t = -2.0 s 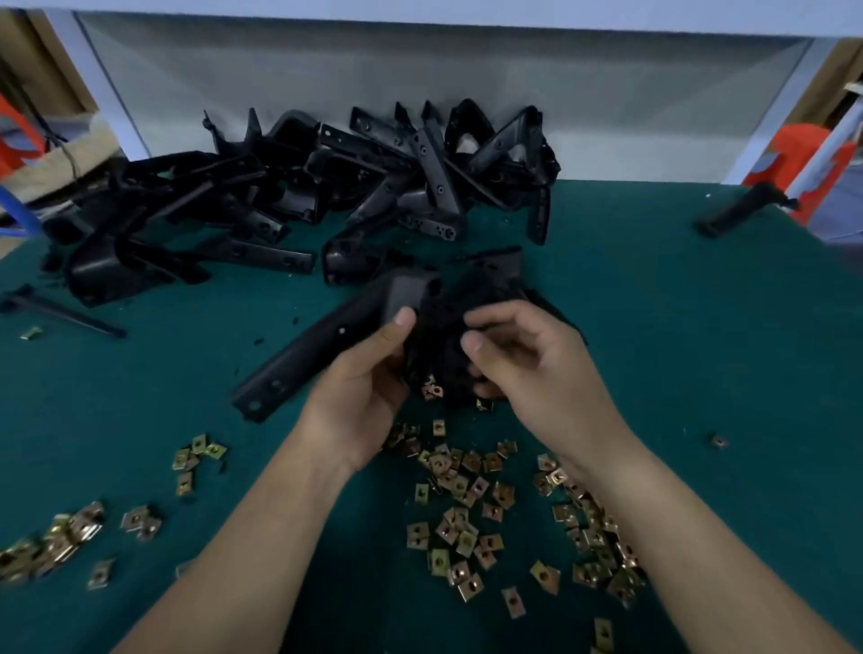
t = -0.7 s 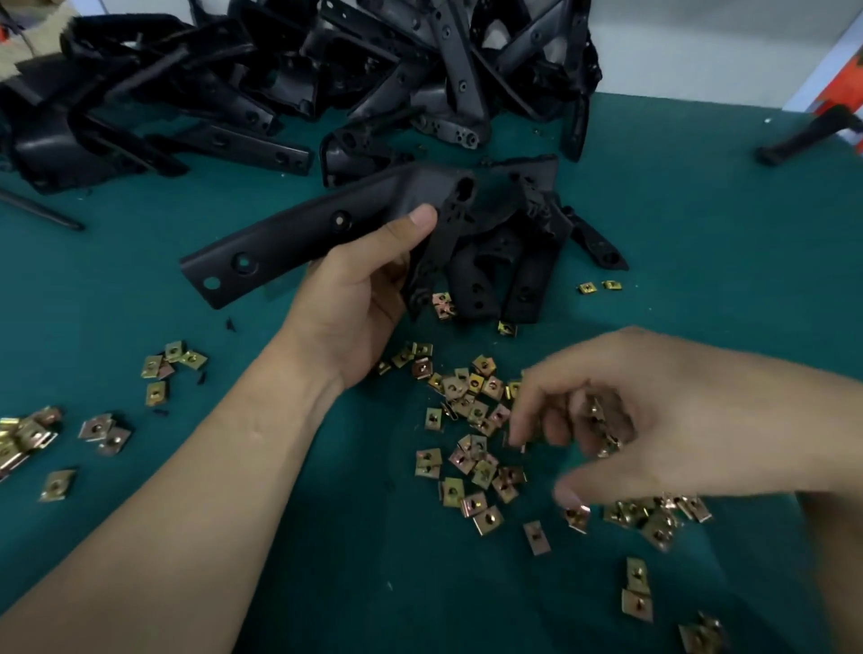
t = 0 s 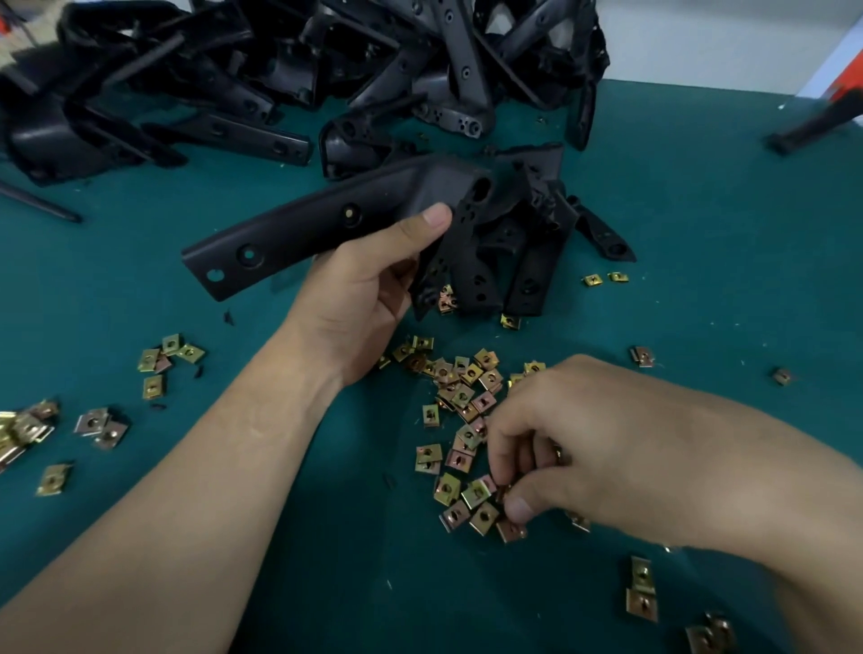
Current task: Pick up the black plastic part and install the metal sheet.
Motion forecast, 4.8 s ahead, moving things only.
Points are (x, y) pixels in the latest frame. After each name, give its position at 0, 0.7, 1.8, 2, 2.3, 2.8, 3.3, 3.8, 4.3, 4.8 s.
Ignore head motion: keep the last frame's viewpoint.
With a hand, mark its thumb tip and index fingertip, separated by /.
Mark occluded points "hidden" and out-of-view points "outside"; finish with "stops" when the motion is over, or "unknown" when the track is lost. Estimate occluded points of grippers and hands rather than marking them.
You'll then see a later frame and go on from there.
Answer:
black angled plastic bracket: (378, 205) (396, 207) (414, 225) (414, 222) (415, 225) (418, 230) (418, 235) (370, 210) (389, 217) (403, 217)
small brass metal clip: (504, 498) (498, 334) (525, 255) (527, 245) (526, 246) (523, 253) (508, 254) (448, 192) (475, 208) (493, 207)
left hand: (438, 217)/(441, 202) (452, 220)/(481, 217) (468, 231)/(499, 216) (464, 227)/(497, 210) (469, 231)/(497, 223) (480, 244)/(502, 239) (479, 253)/(512, 244) (413, 200)/(439, 211) (437, 213)/(475, 206) (447, 221)/(479, 211)
right hand: (482, 514)/(490, 483) (504, 346)/(501, 335) (540, 266)/(525, 233) (547, 257)/(530, 225) (543, 259)/(530, 234) (539, 264)/(556, 253) (536, 266)/(553, 255) (527, 282)/(511, 260) (517, 284)/(491, 262) (519, 293)/(497, 254)

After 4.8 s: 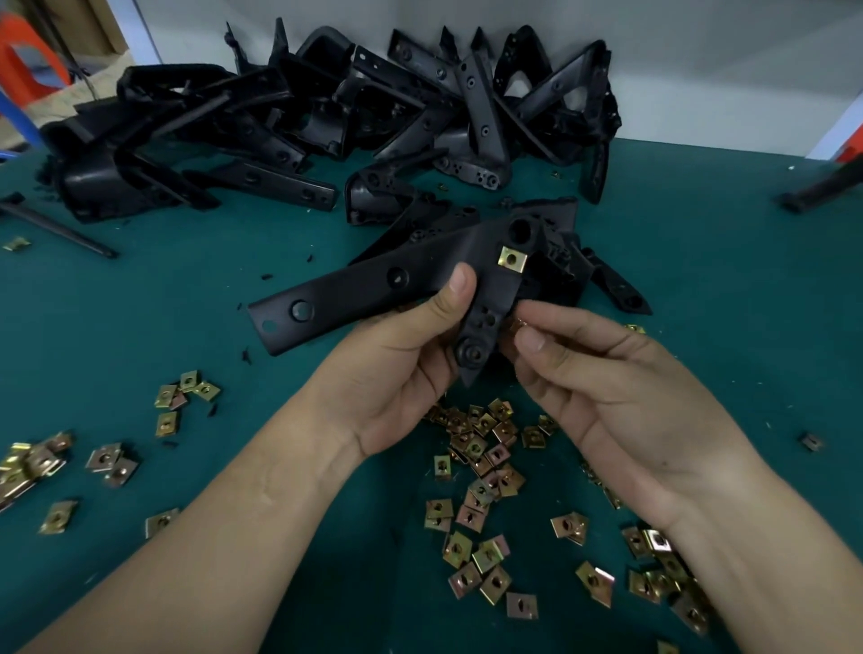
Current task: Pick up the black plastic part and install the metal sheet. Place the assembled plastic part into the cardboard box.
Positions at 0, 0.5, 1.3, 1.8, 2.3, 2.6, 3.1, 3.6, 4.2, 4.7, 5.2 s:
black angled plastic bracket: (422, 266) (442, 275) (472, 243) outside hidden outside hidden hidden hidden hidden hidden
black angled plastic bracket: hidden hidden hidden hidden hidden hidden hidden (522, 290) (534, 204) (452, 277) (423, 295)
small brass metal clip: (511, 259) (530, 283) (579, 258) outside hidden outside hidden hidden hidden hidden hidden
small copper-colored metal clip: (519, 324) (507, 343) outside outside hidden outside hidden hidden hidden hidden hidden
small copper-colored metal clip: hidden hidden hidden hidden hidden hidden hidden hidden hidden (604, 583) (584, 568)
left hand: (467, 274)/(497, 263) (481, 286)/(516, 280) (473, 254)/(485, 230) outside unknown
right hand: (538, 349)/(515, 308) (525, 362)/(510, 321) (548, 303)/(552, 262) outside unknown

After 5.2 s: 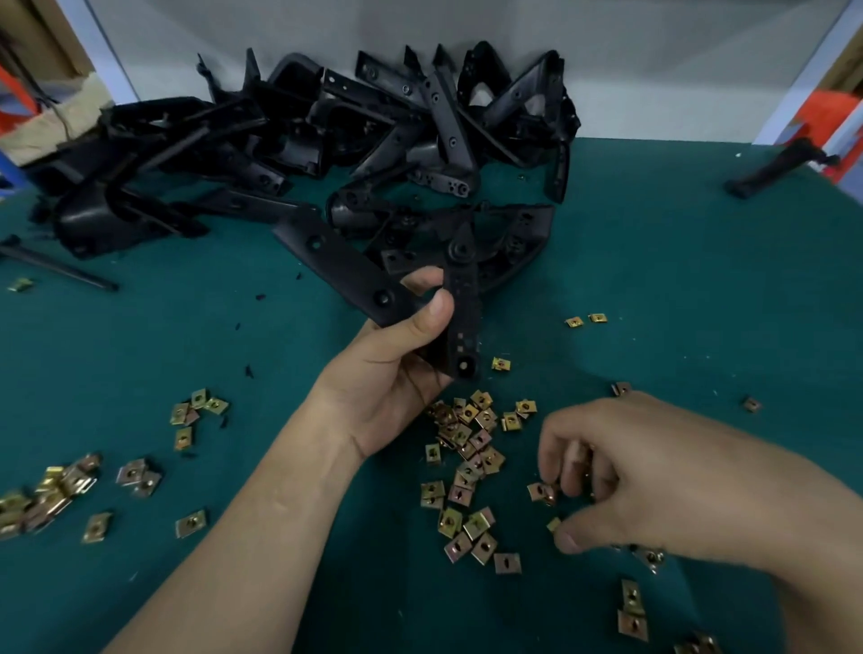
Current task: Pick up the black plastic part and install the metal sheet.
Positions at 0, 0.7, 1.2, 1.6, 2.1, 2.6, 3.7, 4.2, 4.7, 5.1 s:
black angled plastic bracket: (402, 307) (403, 308) (405, 309) (407, 310) (407, 310) (408, 311) (426, 324) (426, 330) (428, 331) (397, 308)
small copper-colored metal clip: (556, 526) (522, 452) (490, 380) (500, 353) (502, 340) (494, 370) (513, 325) (512, 331) (499, 338) (461, 278)
left hand: (462, 316)/(449, 282) (456, 307)/(453, 282) (460, 309)/(452, 285) (461, 311)/(451, 290) (460, 311)/(451, 288) (463, 316)/(459, 288) (479, 332)/(471, 314) (477, 340)/(476, 321) (483, 344)/(488, 321) (441, 293)/(448, 276)
right hand: (537, 554)/(532, 477) (508, 455)/(498, 450) (495, 382)/(483, 381) (495, 361)/(490, 335) (512, 347)/(492, 341) (504, 369)/(486, 370) (523, 342)/(505, 334) (526, 340)/(512, 339) (517, 351)/(498, 343) (531, 347)/(512, 318)

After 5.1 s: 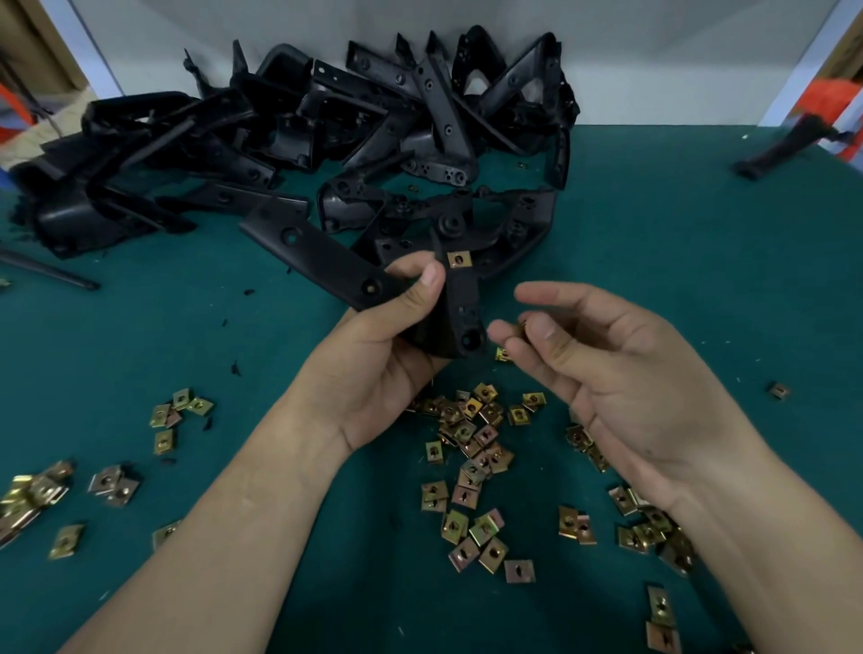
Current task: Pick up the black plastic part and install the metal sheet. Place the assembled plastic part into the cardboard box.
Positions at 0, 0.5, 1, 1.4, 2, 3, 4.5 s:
black angled plastic bracket: (391, 294) (404, 297) (404, 299) (405, 299) (411, 302) (528, 319) outside
small copper-colored metal clip: (460, 259) (480, 264) (480, 265) (482, 265) (493, 275) (640, 257) hidden
small brass metal clip: (520, 328) (510, 329) (505, 326) (505, 324) (491, 333) (641, 339) hidden
left hand: (438, 276)/(446, 259) (463, 303)/(463, 260) (465, 315)/(456, 273) (463, 314)/(457, 273) (476, 319)/(465, 289) (610, 312)/(613, 268) outside
right hand: (539, 329)/(516, 299) (527, 349)/(518, 282) (530, 328)/(521, 284) (526, 328)/(522, 299) (498, 341)/(508, 317) (672, 318)/(674, 251) unknown

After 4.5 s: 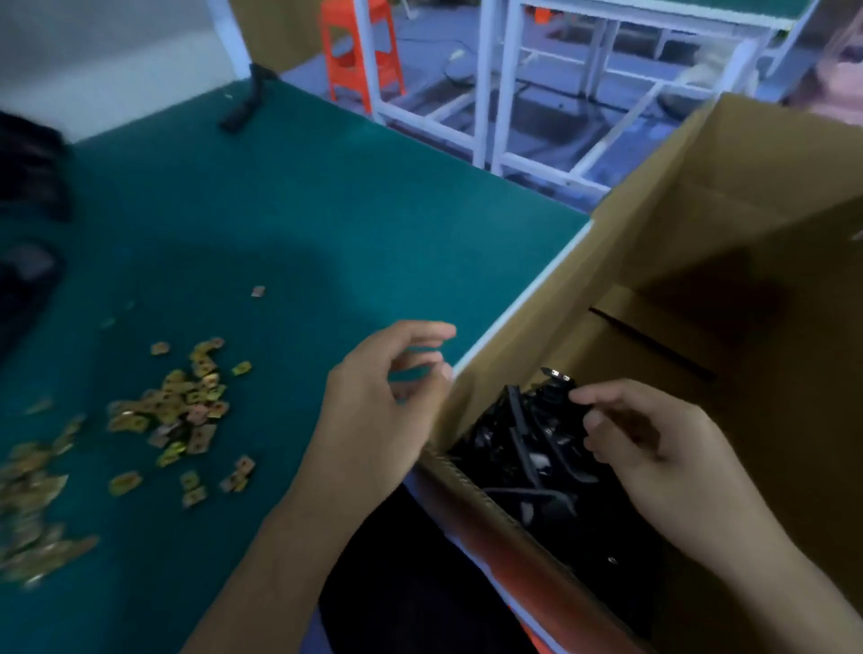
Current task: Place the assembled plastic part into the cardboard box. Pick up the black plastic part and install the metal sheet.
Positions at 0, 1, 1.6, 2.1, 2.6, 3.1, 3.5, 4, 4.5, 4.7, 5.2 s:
small copper-colored metal clip: hidden hidden hidden hidden (110, 416) outside (41, 382) (8, 386) outside outside outside
left hand: (442, 367)/(459, 338) outside outside outside outside outside outside outside outside outside outside
right hand: (590, 414)/(569, 396) outside outside (82, 401)/(60, 396) (118, 429)/(107, 414) (3, 394)/outside (64, 392)/(13, 401) (18, 393)/outside outside outside outside

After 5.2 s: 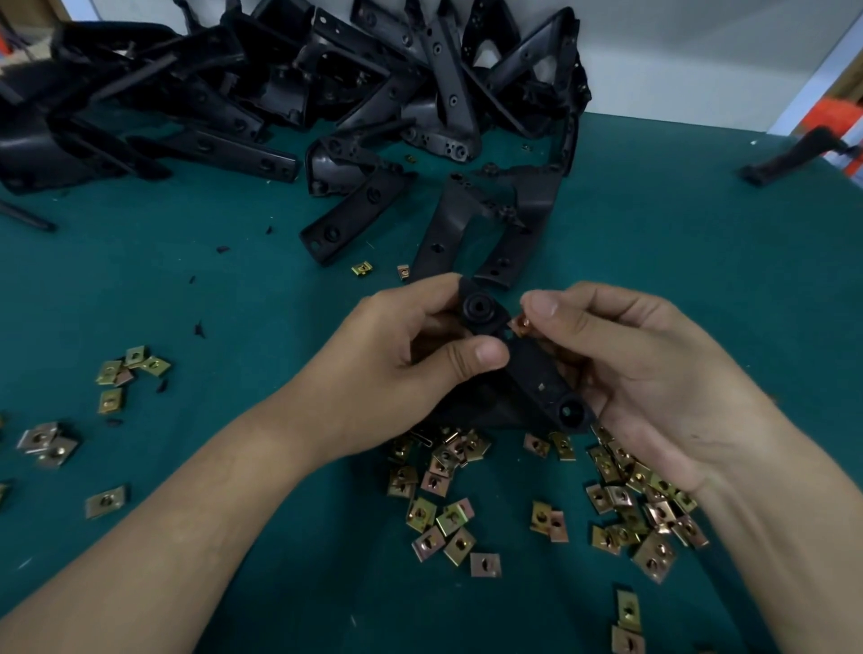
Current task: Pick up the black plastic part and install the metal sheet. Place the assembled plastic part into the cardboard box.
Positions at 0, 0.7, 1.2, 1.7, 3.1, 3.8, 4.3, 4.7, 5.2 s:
black angled plastic bracket: (502, 386) (502, 383) (471, 321) (503, 338) (503, 334) (496, 364) (473, 328) (483, 303) (739, 248)
small copper-colored metal clip: (520, 324) (506, 329) (459, 252) (492, 305) (492, 303) (486, 295) (460, 261) (476, 248) (836, 109)
small brass metal clip: hidden hidden (533, 378) (555, 313) (555, 328) (538, 330) (517, 292) (532, 280) outside
left hand: (503, 336)/(505, 333) (502, 329)/(498, 331) (456, 267)/(470, 260) (512, 355)/(498, 315) (520, 347)/(504, 310) (516, 332)/(492, 293) (487, 292)/(465, 257) (490, 328)/(454, 269) (628, 327)/(590, 241)
right hand: (543, 312)/(533, 320) (528, 311)/(500, 333) (534, 380)/(520, 368) (552, 332)/(539, 313) (582, 329)/(571, 319) (570, 351)/(546, 313) (501, 328)/(516, 276) (515, 313)/(538, 264) (836, 212)/outside

